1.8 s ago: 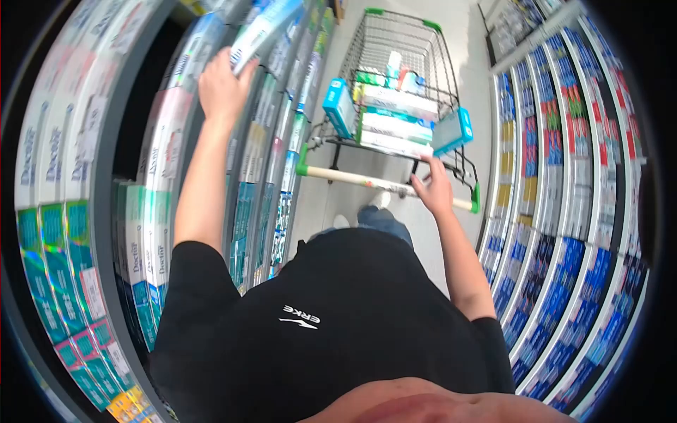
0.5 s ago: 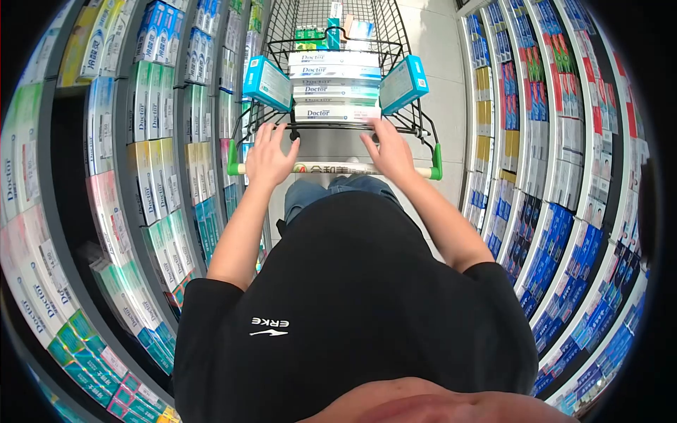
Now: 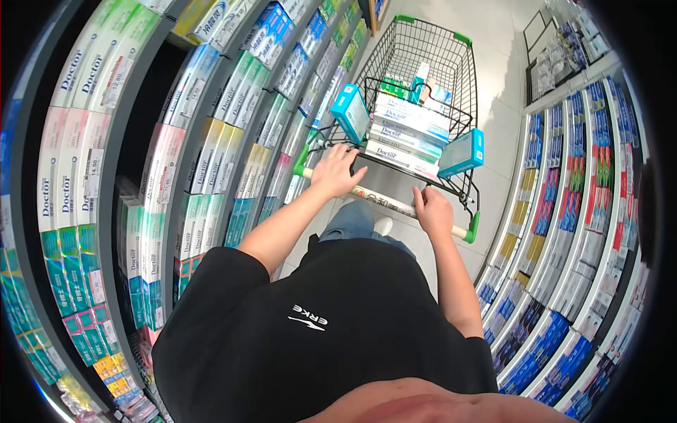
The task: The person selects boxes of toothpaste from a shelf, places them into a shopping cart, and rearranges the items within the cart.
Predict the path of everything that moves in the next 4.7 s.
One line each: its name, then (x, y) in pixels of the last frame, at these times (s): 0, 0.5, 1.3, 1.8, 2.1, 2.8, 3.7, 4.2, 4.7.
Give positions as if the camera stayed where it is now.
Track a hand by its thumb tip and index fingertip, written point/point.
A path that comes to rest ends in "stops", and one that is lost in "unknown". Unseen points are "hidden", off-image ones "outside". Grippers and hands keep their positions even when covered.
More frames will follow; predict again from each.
shopping cart with green trim: (407, 122) (411, 106) (414, 66) (414, 55) (416, 57) (416, 59) (409, 48) (408, 41) (410, 53)
yellow toothpaste box: (220, 15) (220, 15) (220, 15) outside outside (423, 72) (409, 60) stops
white and red Sensodyne toothpaste box: hidden hidden hidden hidden outside outside outside outside (418, 66)
left hand: (363, 170)/(354, 149) (370, 149)/(362, 132) (247, 13)/(230, 6) (221, 21)/(207, 10) (250, 17)/(240, 2) (404, 74)/(414, 61) outside outside (375, 98)/(358, 92)
right hand: (415, 190)/(424, 199) (425, 168)/(434, 181) (436, 127)/(445, 137) (437, 115)/(445, 125) (435, 110)/(442, 119) (433, 111)/(438, 120) (431, 110)/(438, 119) (427, 86)/(435, 67) (432, 74)/(438, 65)

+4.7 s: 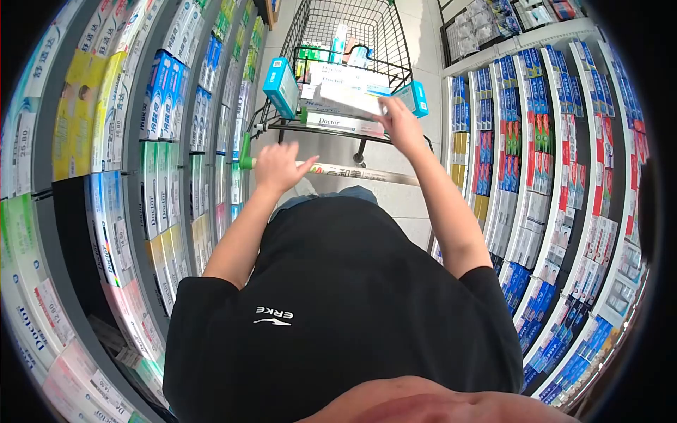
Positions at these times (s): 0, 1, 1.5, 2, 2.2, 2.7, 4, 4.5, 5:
shopping cart with green trim: (344, 90) (341, 65) (347, 45) (351, 28) (353, 22) (368, 10) (357, 18) (357, 16) outside
yellow toothpaste box: (341, 105) (341, 105) (341, 105) (341, 105) (341, 105) (341, 105) (344, 39) (349, 43) outside
white and red Sensodyne toothpaste box: (352, 98) (358, 18) (358, 18) (358, 18) (358, 18) (358, 18) (358, 18) (358, 18) hidden
blue and green Darlie toothpaste box: hidden hidden outside outside outside (309, 27) outside stops
left hand: (314, 161)/(292, 154) (309, 141)/(293, 149) (318, 109)/(302, 118) outside outside (304, 26)/(291, 12) (327, 28)/(309, 18) (326, 26)/(306, 13) (331, 46)/(316, 49)
right hand: (375, 117)/(381, 103) (371, 140)/(378, 148) (380, 111)/(387, 118) (384, 87)/(389, 94) (384, 80)/(391, 87) (386, 54)/(392, 35) (382, 40)/(390, 32) (388, 37)/(396, 25) (395, 34)/(396, 29)

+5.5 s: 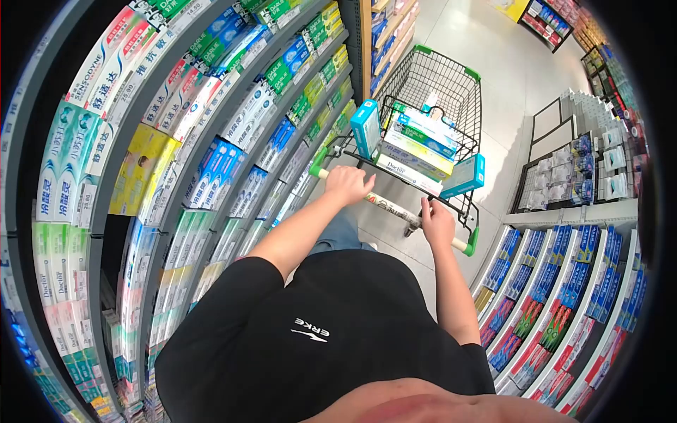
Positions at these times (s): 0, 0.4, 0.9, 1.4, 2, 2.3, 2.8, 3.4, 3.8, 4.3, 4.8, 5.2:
shopping cart with green trim: (419, 140) (427, 122) (432, 98) (432, 82) (435, 86) (435, 87) (431, 85) (430, 76) (433, 86) (431, 87) (425, 82) (424, 80)
green and lime Darlie toothpaste box: (281, 8) (281, 8) (281, 8) outside (398, 68) (435, 94) (436, 86) (436, 86) (436, 86) (436, 88) (410, 46) outside
left hand: (373, 179)/(357, 184) (383, 152)/(366, 158) (395, 128)/(380, 130) outside (389, 63)/(384, 51) (427, 89)/(427, 75) (422, 77)/(426, 60) outside outside (426, 93)/(430, 73) (386, 53)/(387, 40) (273, 12)/(258, 7)
right hand: (423, 201)/(428, 211) (427, 175)/(432, 187) (434, 149)/(438, 162) (440, 137)/(446, 149) (442, 136)/(448, 148) (442, 135)/(448, 146) (440, 138)/(445, 147) stops

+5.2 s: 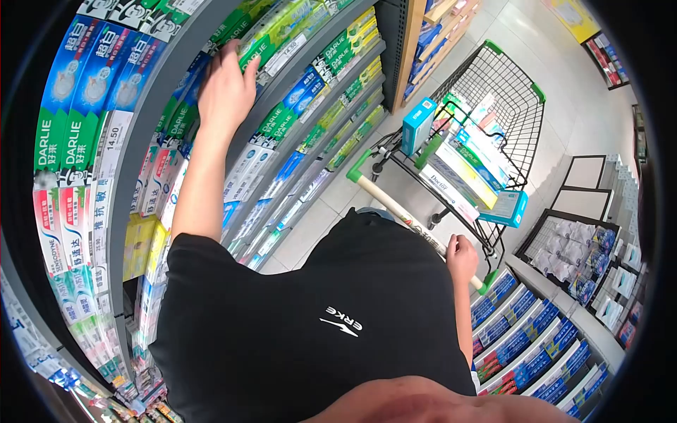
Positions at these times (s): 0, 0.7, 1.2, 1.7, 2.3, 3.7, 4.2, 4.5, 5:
shopping cart with green trim: (465, 159) (467, 154) (466, 154) (468, 155) (469, 157) (470, 174) (470, 176) (466, 190) (466, 190)
blue and green Darlie toothpaste box: (478, 160) (478, 160) (478, 160) (478, 160) (478, 160) (475, 161) (484, 170) (462, 241) (226, 128)
left hand: (257, 58)/(235, 43) (268, 53)/(245, 30) (268, 54)/(246, 28) (274, 47)/(247, 22) outside (426, 191)/(419, 168) (426, 199)/(421, 175) (437, 266)/(447, 219) (226, 182)/(191, 151)
right hand: (454, 236)/(455, 245) (454, 236)/(456, 245) (454, 236)/(455, 246) (453, 235)/(456, 245) (453, 236)/(455, 246) (484, 197)/(497, 188) (497, 202)/(522, 180) (470, 259)/(507, 218) (451, 264)/(460, 244)

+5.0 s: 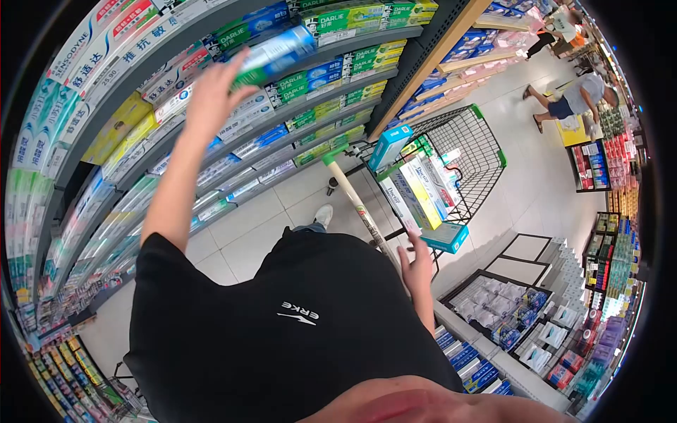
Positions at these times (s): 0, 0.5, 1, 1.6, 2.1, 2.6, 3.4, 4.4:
shopping cart with green trim: (426, 185) (427, 188) (427, 190) (418, 189) (427, 190) (431, 189) (420, 203) (399, 208)
white and red Sensodyne toothpaste box: (444, 181) (444, 181) (444, 181) (444, 181) (444, 181) (444, 181) (432, 190) (379, 244)
blue and green Darlie toothpaste box: (270, 58) (269, 44) (265, 44) (260, 49) (278, 43) (274, 38) (265, 45) (265, 45)
left hand: (254, 91)/(248, 51) (254, 61)/(249, 32) (244, 63)/(236, 28) (221, 73)/(211, 50) (298, 22)/(275, 10) (311, 24)/(290, 7) (372, 204)/(367, 191) (355, 200)/(360, 184)
right hand: (399, 249)/(411, 234) (386, 258)/(391, 254) (386, 258)/(391, 255) (385, 257)/(390, 255) (386, 257)/(392, 254) (386, 257)/(389, 254) (430, 216)/(450, 206) (398, 262)/(420, 256)

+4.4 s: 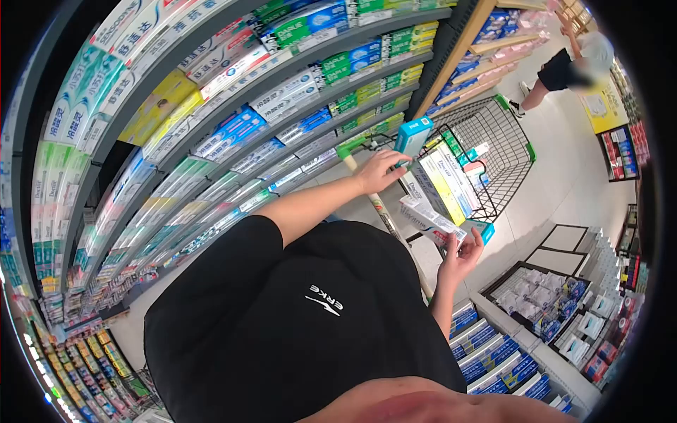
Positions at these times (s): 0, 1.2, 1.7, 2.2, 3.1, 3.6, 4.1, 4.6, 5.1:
shopping cart with green trim: (450, 180) (419, 173) (412, 173) (405, 170) (383, 184) (367, 221) (352, 233) (335, 232) (264, 266)
yellow toothpaste box: (440, 189) (440, 189) (440, 189) (440, 189) (440, 189) (440, 189) (379, 212) (383, 211) (338, 273)
white and red Sensodyne toothpaste box: (432, 219) (236, 59) (234, 60) (221, 70) (219, 79) stops
left hand: (407, 171)/(410, 158) (225, 76)/(219, 60) (223, 72)/(216, 55) (216, 83)/(206, 56) (232, 121)/(231, 114) (339, 223)/(343, 203) (315, 226)/(315, 217) (305, 235)/(307, 225) (268, 298)/(272, 272)
right hand: (452, 236)/(472, 230) (385, 218)/(395, 226) (381, 216)/(392, 226) (374, 216)/(385, 224) (352, 221)/(363, 231) (321, 242)/(332, 241) (357, 252)/(375, 249) (361, 257)/(379, 252) (263, 306)/(298, 289)

